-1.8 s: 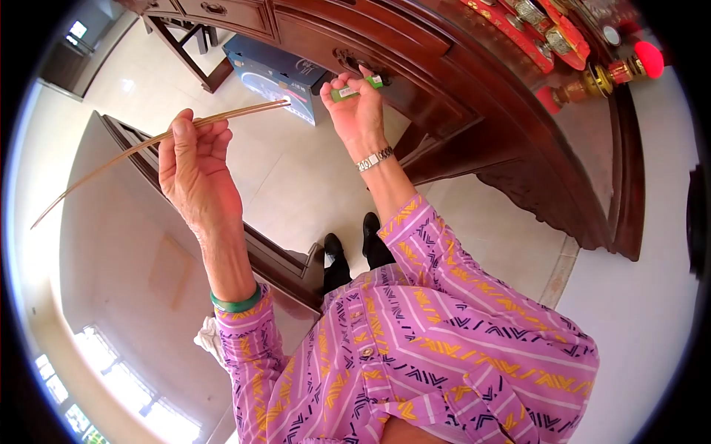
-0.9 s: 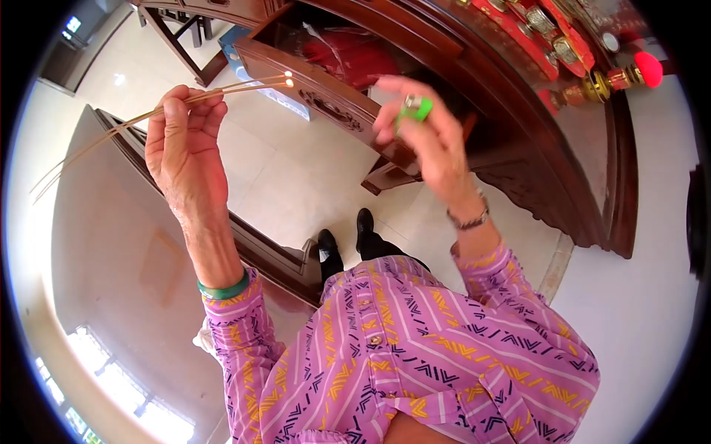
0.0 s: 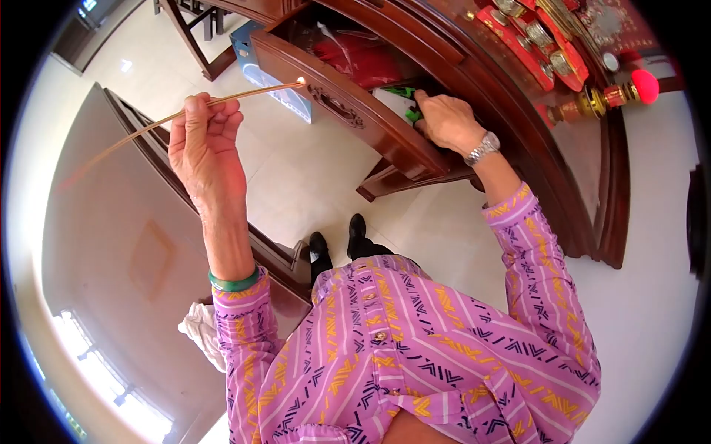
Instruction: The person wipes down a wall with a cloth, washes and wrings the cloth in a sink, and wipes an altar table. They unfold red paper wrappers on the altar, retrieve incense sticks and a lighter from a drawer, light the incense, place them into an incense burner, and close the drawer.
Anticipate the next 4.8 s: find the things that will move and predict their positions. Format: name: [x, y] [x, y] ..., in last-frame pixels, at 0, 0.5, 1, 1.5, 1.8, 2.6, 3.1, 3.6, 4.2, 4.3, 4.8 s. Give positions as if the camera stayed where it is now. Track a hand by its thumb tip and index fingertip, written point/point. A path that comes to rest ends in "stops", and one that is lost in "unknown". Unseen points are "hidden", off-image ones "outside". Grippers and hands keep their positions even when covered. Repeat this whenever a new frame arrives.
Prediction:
bunch of incense sticks: [176, 115] [161, 123] [293, 60] [351, 43] [410, 23] [534, 62] [598, 96] [588, 87] [600, 80] [600, 86] [611, 83]
left hand: [190, 104]/[205, 100] [177, 112]/[194, 107] [258, 64]/[283, 57] [376, 25]/[415, 28] [294, 105]/[309, 93] [476, 155]/[478, 157] [545, 141]/[546, 143] [535, 138]/[541, 137] [530, 138]/[537, 136] [530, 143]/[537, 140] [543, 96]/[546, 88]
right hand: [422, 122]/[422, 100] [352, 39]/[334, 44] [313, 72]/[293, 65] [313, 87]/[297, 87] [379, 42]/[366, 46] [566, 104]/[547, 95] [576, 128]/[567, 127] [570, 116]/[562, 119] [566, 124]/[562, 123] [570, 123]/[566, 123] [588, 106]/[579, 109]

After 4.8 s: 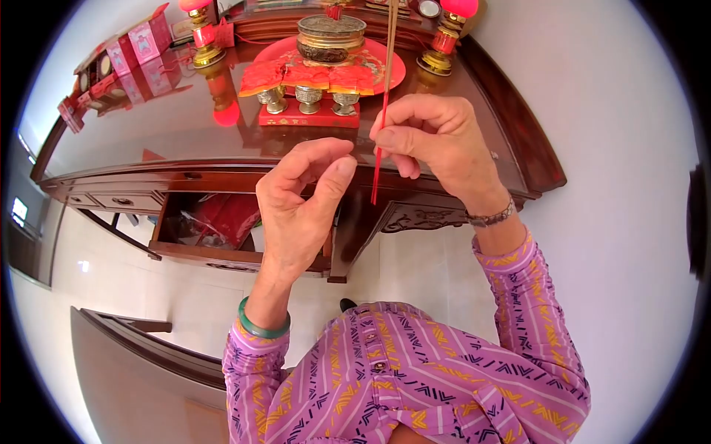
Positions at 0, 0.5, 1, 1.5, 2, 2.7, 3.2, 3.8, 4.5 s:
bunch of incense sticks: [388, 78] [385, 13] outside outside [329, 4] outside outside outside [340, 1]
left hand: [345, 159]/[346, 146] [245, 120]/[245, 109] [204, 136]/[206, 130] [195, 123]/[198, 116] [176, 101]/[181, 94] [196, 56]/[205, 51] outside outside outside
right hand: [381, 128]/[380, 136] outside outside outside outside outside outside/[343, 1] [336, 0]/outside outside

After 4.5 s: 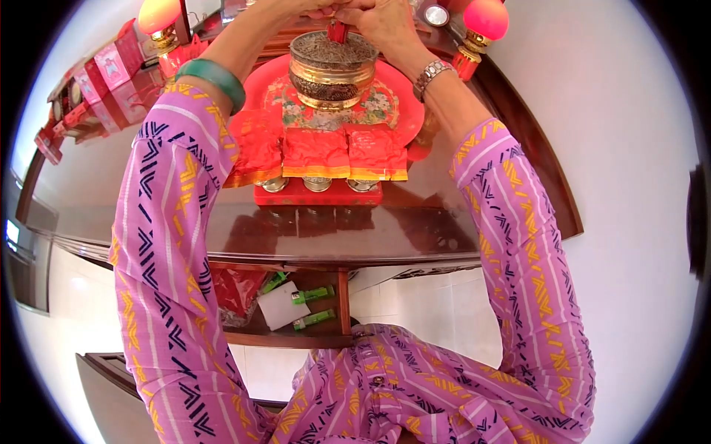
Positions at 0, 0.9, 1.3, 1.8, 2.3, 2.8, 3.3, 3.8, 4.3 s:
bunch of incense sticks: [338, 18] [340, 20] [341, 20] [346, 6] outside hidden hidden hidden hidden
wooden drawer: [272, 305] [272, 305] [272, 305] [272, 305] [272, 305] [272, 305] [272, 305] [217, 325] [219, 292]
left hand: outside/[328, 5] [348, 1]/[327, 5] [355, 5]/[329, 12] [354, 8]/[339, 14] [215, 42]/[219, 38] [247, 384]/[247, 386] [244, 343]/[256, 352] [257, 346]/[257, 351] [257, 303]/[257, 312]
right hand: [342, 11]/[350, 11] [345, 11]/[350, 15] [352, 15]/[353, 19] [364, 21]/[357, 18] [392, 13]/[385, 6] [451, 72]/[428, 50] [314, 328]/[284, 292] [186, 336]/[213, 324] [292, 330]/[276, 317]

